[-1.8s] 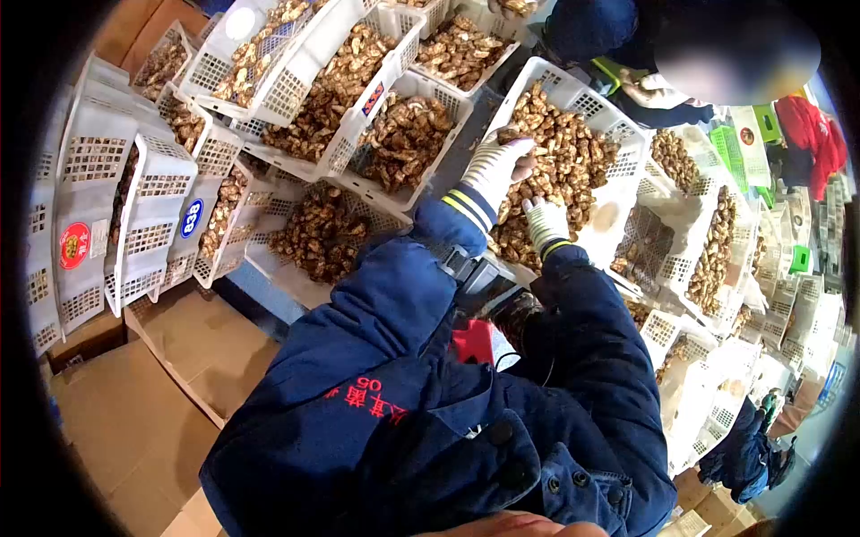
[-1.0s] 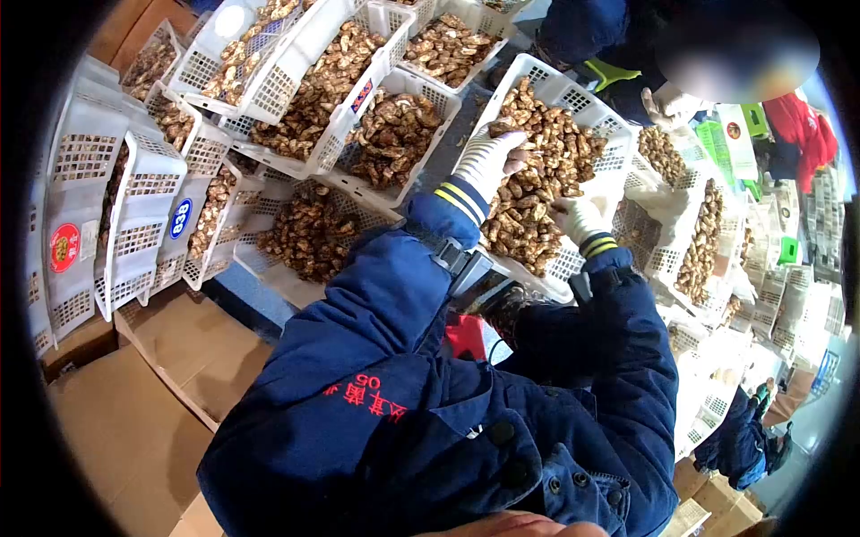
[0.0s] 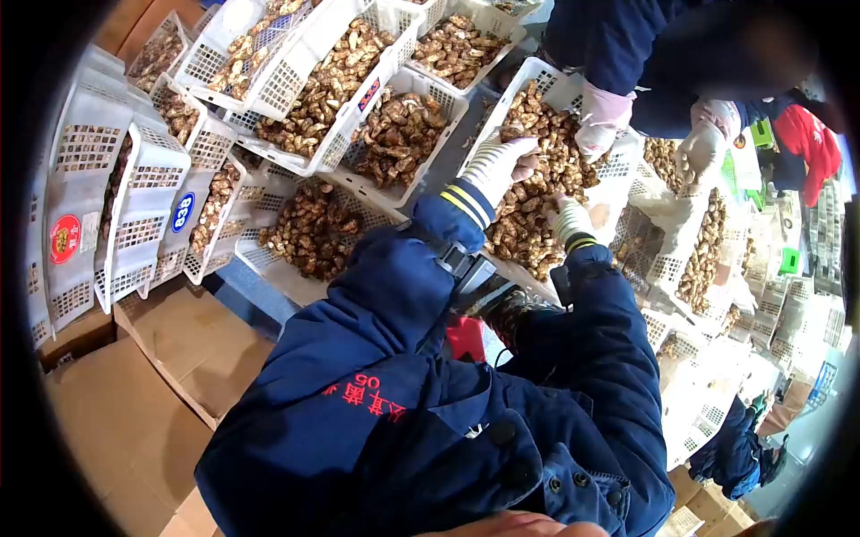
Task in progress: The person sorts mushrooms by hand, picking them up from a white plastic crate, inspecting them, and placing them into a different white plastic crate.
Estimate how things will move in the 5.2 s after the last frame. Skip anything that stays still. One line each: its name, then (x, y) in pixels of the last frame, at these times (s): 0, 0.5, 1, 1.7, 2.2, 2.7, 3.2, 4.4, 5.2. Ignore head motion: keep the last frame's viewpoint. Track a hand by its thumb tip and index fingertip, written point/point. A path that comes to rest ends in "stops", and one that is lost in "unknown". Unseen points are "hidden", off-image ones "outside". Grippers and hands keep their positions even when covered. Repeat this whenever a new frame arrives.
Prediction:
brown mushroom: (551, 205) (571, 168) (567, 166) (567, 163) (565, 159) (543, 160) (537, 160) (542, 162) (546, 173)
left hand: (531, 141)/(530, 141) (532, 137)/(537, 142) (543, 157)/(552, 147) (543, 158)/(551, 143) (530, 135)/(542, 133) (521, 119)/(535, 122) (519, 120)/(533, 125) (521, 140)/(535, 139) (550, 158)/(555, 150)
right hand: (550, 208)/(551, 200) (594, 180)/(589, 160) (575, 181)/(578, 159) (577, 178)/(587, 153) (572, 180)/(598, 149) (567, 184)/(580, 151) (545, 188)/(567, 153) (577, 175)/(561, 177) (568, 175)/(557, 175)

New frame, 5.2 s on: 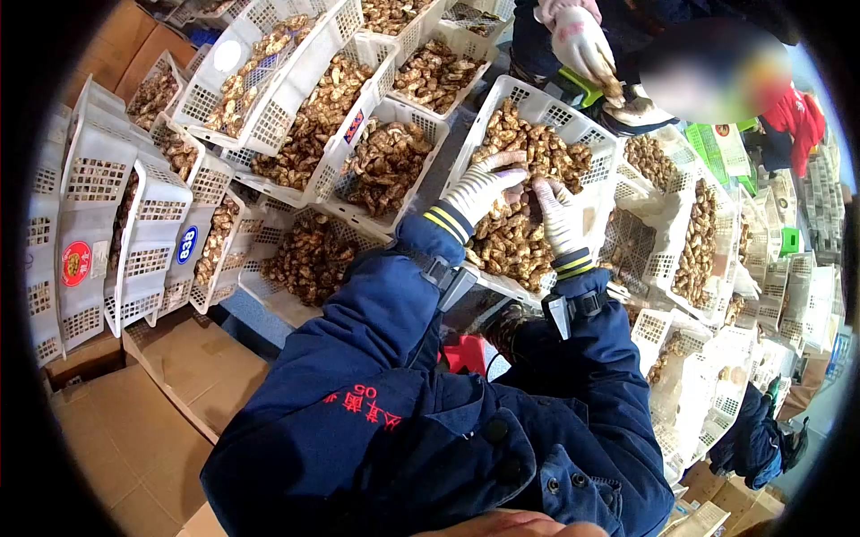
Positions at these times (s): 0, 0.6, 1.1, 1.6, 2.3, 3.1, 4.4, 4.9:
brown mushroom: (517, 184) (516, 187) (518, 170) (445, 152) hidden hidden hidden hidden
left hand: (519, 169)/(524, 161) (516, 170)/(520, 165) (495, 150)/(504, 155) (432, 115)/(443, 118) (473, 135)/(479, 134) (497, 152)/(501, 153) (487, 141)/(495, 143) (489, 140)/(492, 142)
right hand: (539, 183)/(529, 185) (527, 192)/(530, 177) (535, 185)/(541, 167) (529, 212)/(531, 201) (517, 227)/(524, 215) (511, 182)/(516, 161) (552, 194)/(548, 192) (518, 208)/(516, 188)

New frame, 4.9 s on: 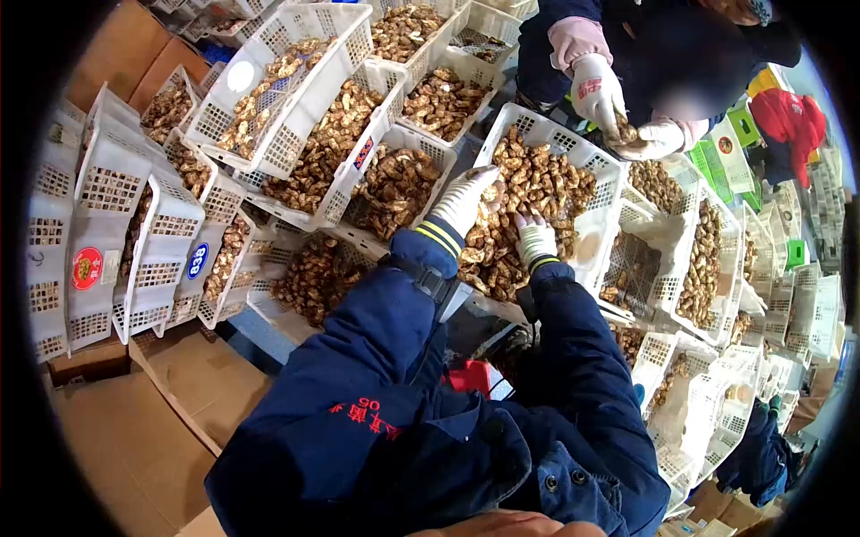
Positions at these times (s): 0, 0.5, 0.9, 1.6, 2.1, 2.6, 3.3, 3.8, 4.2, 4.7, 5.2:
handful of mushrooms: (492, 196) (492, 207) (489, 196) (472, 184) (476, 186) (474, 187) (486, 192) (500, 210) (504, 221) (488, 191) (498, 218)
small brown mushroom: hidden hidden hidden hidden hidden (536, 234) (523, 202) (552, 223) (542, 227) stops
left hand: (494, 170)/(497, 172) (500, 182)/(504, 178) (484, 170)/(494, 167) (463, 154)/(468, 154) (466, 156)/(471, 157) (464, 157)/(469, 158) (483, 164)/(493, 162) (503, 186)/(513, 181) (526, 207)/(534, 187) (489, 168)/(491, 162) (519, 197)/(523, 187)
right hand: (523, 236)/(522, 215) (534, 217)/(533, 197) (526, 202)/(523, 183) (502, 222)/(507, 211) (497, 220)/(502, 192) (532, 219)/(524, 214) (528, 210)/(517, 212) (551, 233)/(561, 219) (558, 227)/(542, 239) (557, 227)/(539, 237) (545, 229)/(535, 242)

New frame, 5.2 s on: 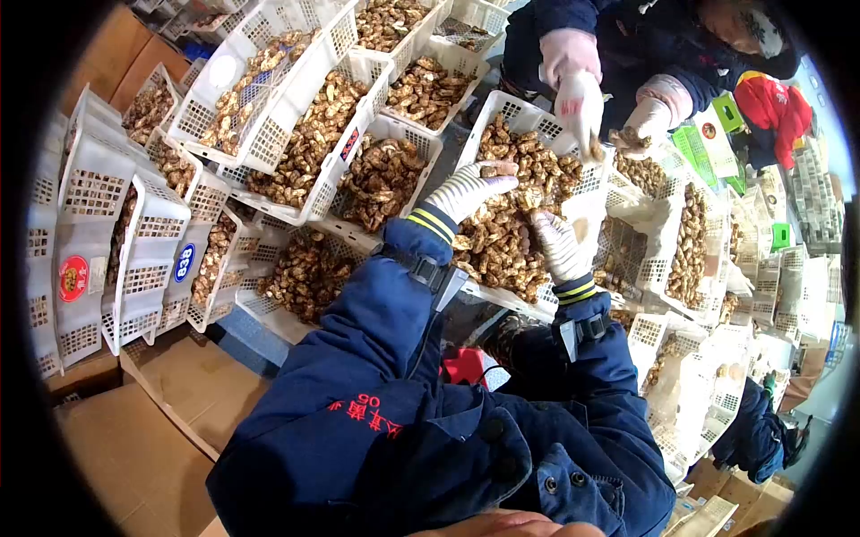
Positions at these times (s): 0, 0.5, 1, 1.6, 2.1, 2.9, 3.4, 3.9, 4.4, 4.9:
handful of mushrooms: (492, 204) (493, 205) (488, 191) (460, 155) (455, 161) (498, 212) (502, 216) (500, 208) (499, 199) (496, 199)
long brown mushroom: hidden hidden hidden hidden (466, 199) (547, 194) (557, 185) (547, 189) (552, 172) (538, 202)
left hand: (512, 182)/(516, 173) (514, 190)/(515, 177) (503, 171)/(500, 161) (450, 125)/(463, 124) (442, 130)/(449, 132) (516, 198)/(523, 190) (525, 199)/(529, 192) (526, 206)/(528, 188) (514, 175)/(514, 160) (518, 183)/(526, 166)
right hand: (540, 213)/(530, 227) (531, 219)/(537, 212) (529, 224)/(539, 213) (477, 192)/(479, 177) (464, 211)/(471, 189) (589, 193)/(570, 168) (587, 196)/(577, 174) (559, 187)/(537, 179) (547, 192)/(531, 194) (563, 194)/(528, 197)

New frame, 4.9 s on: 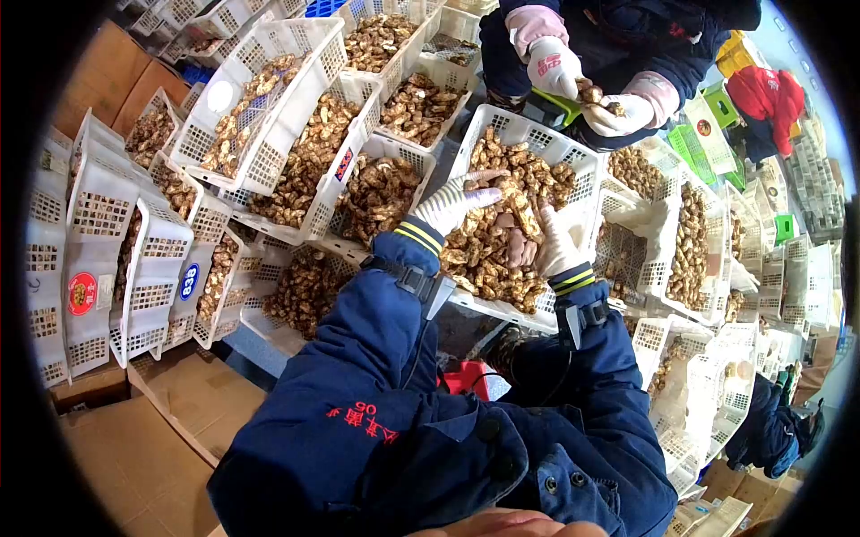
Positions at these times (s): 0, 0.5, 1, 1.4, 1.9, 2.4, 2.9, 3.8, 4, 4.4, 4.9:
handful of mushrooms: (480, 212) (475, 204) (477, 205) (479, 206) (466, 190) (439, 175) (420, 172) (428, 169) (427, 170) (424, 170) (418, 169)
long brown mushroom: (521, 212) (511, 200) (506, 194) (509, 197) hidden hidden hidden hidden hidden hidden hidden
brown mushroom: hidden hidden hidden hidden hidden (498, 240) (490, 214) (498, 206) (499, 206) (456, 235) hidden
left hand: (500, 194)/(508, 178) (491, 182)/(491, 170) (490, 185)/(494, 170) (494, 189)/(499, 178) (467, 165)/(467, 161) (431, 151)/(427, 149) (407, 141)/(411, 143) (410, 146)/(421, 144) (411, 142)/(423, 144) (407, 143)/(414, 150) (399, 139)/(411, 151)
right hand: (546, 203)/(511, 208) (512, 221)/(523, 202) (512, 225)/(517, 214) (514, 222)/(526, 200) (517, 218)/(526, 205) (497, 239)/(500, 233) (509, 205)/(486, 227) (497, 219)/(507, 201) (498, 219)/(509, 200) (469, 234)/(480, 229) (494, 227)/(497, 222)

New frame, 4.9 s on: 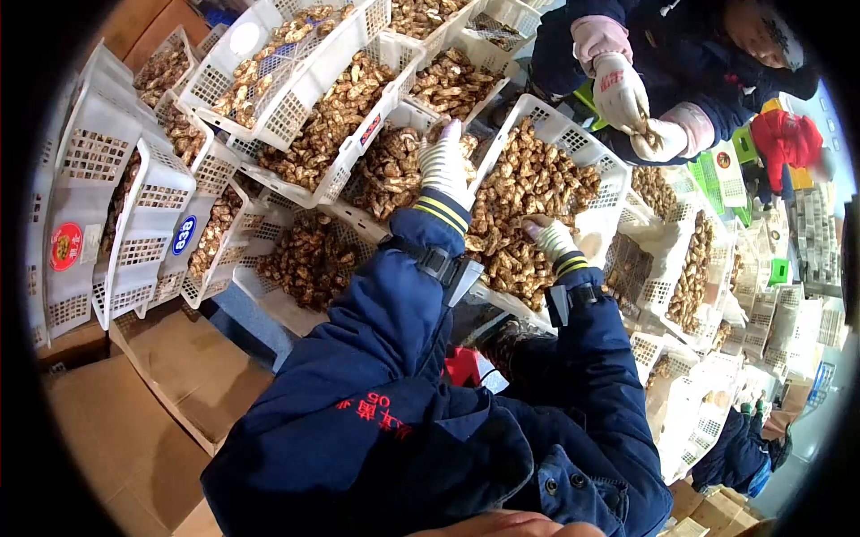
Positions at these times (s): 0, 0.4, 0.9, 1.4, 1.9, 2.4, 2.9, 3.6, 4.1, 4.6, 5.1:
handful of mushrooms: (466, 150) (467, 154) (478, 157) (522, 211) (522, 218) (523, 213) (518, 218) (515, 205) (501, 190) (509, 197) (513, 199)
large pale mushroom: hidden hidden (503, 225) (594, 218) (579, 212) (584, 211) (574, 216) (594, 213) (647, 312) (613, 366) (611, 373)
left hand: (454, 115)/(460, 130) (452, 117)/(462, 120) (469, 126)/(470, 126) (540, 194)/(552, 189) (552, 205)/(560, 189) (547, 192)/(560, 179) (546, 207)/(556, 185) (538, 187)/(547, 177) (518, 162)/(518, 159) (523, 171)/(527, 168) (526, 172)/(532, 170)
right hand: (522, 222)/(524, 216) (490, 245)/(487, 224) (495, 233)/(495, 221) (600, 230)/(602, 203) (593, 225)/(598, 199) (586, 228)/(593, 212) (571, 232)/(588, 206) (592, 227)/(605, 215) (645, 320)/(653, 313) (611, 373)/(610, 373) (605, 374)/(613, 375)

